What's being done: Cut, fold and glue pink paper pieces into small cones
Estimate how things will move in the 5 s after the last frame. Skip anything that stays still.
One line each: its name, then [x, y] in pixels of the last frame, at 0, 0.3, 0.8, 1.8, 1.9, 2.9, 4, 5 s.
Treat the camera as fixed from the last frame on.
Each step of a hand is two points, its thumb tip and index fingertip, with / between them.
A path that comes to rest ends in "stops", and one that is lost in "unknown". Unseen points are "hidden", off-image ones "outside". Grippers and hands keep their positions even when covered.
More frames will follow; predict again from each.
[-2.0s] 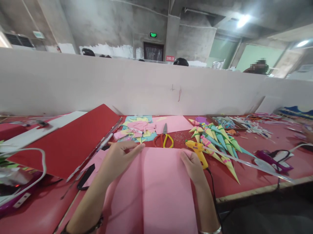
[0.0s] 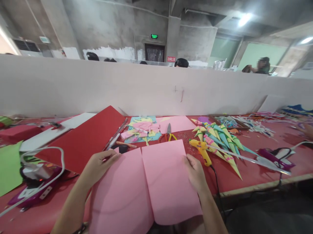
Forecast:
pink paper sheet: [148, 187] [148, 188] [156, 189] [151, 190] [151, 190] [152, 171] [195, 161] [162, 175]
right hand: [182, 156]/[187, 166] [182, 157]/[186, 167] [185, 158]/[188, 167] [184, 155]/[189, 166] [185, 155]/[189, 166] [192, 151]/[191, 162] [214, 154]/[206, 158] [175, 146]/[173, 155]

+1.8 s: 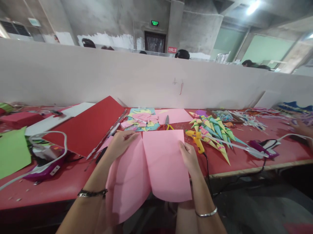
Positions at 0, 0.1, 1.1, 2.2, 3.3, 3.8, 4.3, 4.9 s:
pink paper sheet: [148, 169] [148, 169] [150, 155] [188, 145] [158, 159] [158, 159] [158, 159] [155, 158]
pink paper half sheet: hidden hidden hidden hidden [150, 149] [163, 113] [173, 117] [173, 117]
left hand: [139, 134]/[136, 141] [138, 134]/[136, 141] [115, 148]/[115, 154] unknown
right hand: [179, 142]/[183, 152] [180, 142]/[183, 152] [186, 139]/[185, 149] [205, 141]/[198, 145] [171, 134]/[169, 142] [163, 141]/[161, 150] [157, 148]/[157, 154] [171, 143]/[168, 150]

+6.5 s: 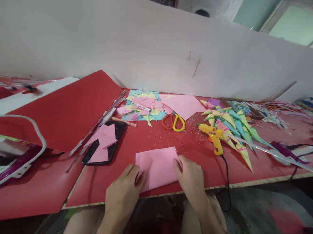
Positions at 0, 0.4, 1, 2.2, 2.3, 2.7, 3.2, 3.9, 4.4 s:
left hand: [140, 172]/[137, 180] [154, 175]/[157, 160] [168, 181]/[170, 165] [170, 183]/[169, 163] [170, 183]/[170, 163] [168, 181]/[170, 162] [157, 183]/[164, 163] [141, 187]/[148, 164] [141, 187]/[147, 163]
right hand: [177, 160]/[178, 165] [178, 160]/[179, 163] [179, 159]/[180, 163] [180, 160]/[180, 163] [181, 160]/[180, 163] [181, 160]/[180, 164] [180, 159]/[180, 163] [155, 186]/[149, 172] [176, 201]/[170, 183]

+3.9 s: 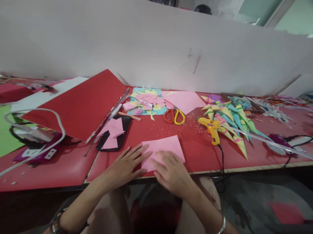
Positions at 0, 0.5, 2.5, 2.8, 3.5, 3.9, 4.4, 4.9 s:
pink paper sheet: [162, 152] [162, 154] [150, 156] [156, 160] [160, 158] [164, 153] [156, 169] [156, 165]
left hand: [145, 170]/[151, 152] [145, 170]/[150, 151] [137, 144]/[136, 152] [154, 142]/[153, 146] [133, 143]/[130, 151] [128, 135]/[130, 139] [153, 148]/[149, 156] [147, 149]/[144, 158]
right hand: [157, 168]/[152, 157] [175, 181]/[170, 167] [169, 136]/[166, 138] [159, 141]/[159, 148] [174, 141]/[175, 148] [179, 141]/[177, 146] [163, 146]/[161, 149] [184, 137]/[180, 136]

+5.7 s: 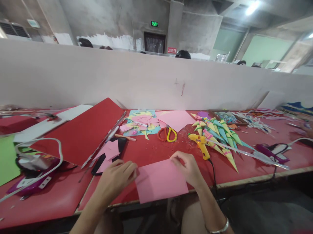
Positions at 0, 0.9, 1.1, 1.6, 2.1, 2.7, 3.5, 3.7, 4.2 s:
pink paper sheet: [160, 181] [164, 173] [157, 165] [160, 153] [155, 154] [160, 155] [165, 149] [164, 149] [162, 154]
left hand: [131, 166]/[131, 175] [156, 174]/[156, 149] [154, 157]/[150, 142] [158, 152]/[154, 141] [167, 172]/[162, 147] [166, 173]/[159, 145] [160, 165]/[164, 155] [160, 163]/[160, 163] [155, 157]/[156, 150]
right hand: [172, 158]/[172, 164] [162, 149]/[161, 152] [173, 141]/[162, 138] [163, 151]/[161, 144] [156, 164]/[154, 151] [159, 167]/[159, 147] [159, 165]/[160, 147] [158, 165]/[159, 149] [167, 153]/[165, 147]

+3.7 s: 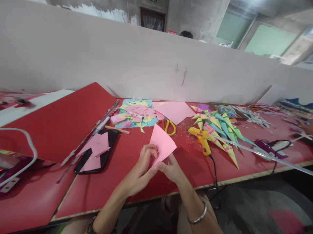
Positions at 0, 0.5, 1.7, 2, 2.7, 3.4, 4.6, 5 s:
pink paper sheet: [162, 145] [159, 151] [151, 178] [150, 184] [162, 160] [155, 159] [187, 151] [168, 164]
pink paper quarter sheet: hidden hidden hidden hidden hidden hidden [126, 150] [147, 148]
left hand: [157, 163]/[157, 161] [151, 154]/[152, 146] [148, 139]/[141, 151] [148, 139]/[139, 153] [139, 154]/[141, 153] [115, 146]/[120, 151] [115, 150]/[113, 159] [143, 151]/[144, 134]
right hand: [154, 164]/[155, 145] [165, 150]/[163, 142] [178, 146]/[173, 153] [177, 148]/[176, 159] [184, 144]/[180, 153] [189, 145]/[182, 150] [193, 151]/[189, 149] [179, 160]/[179, 145]

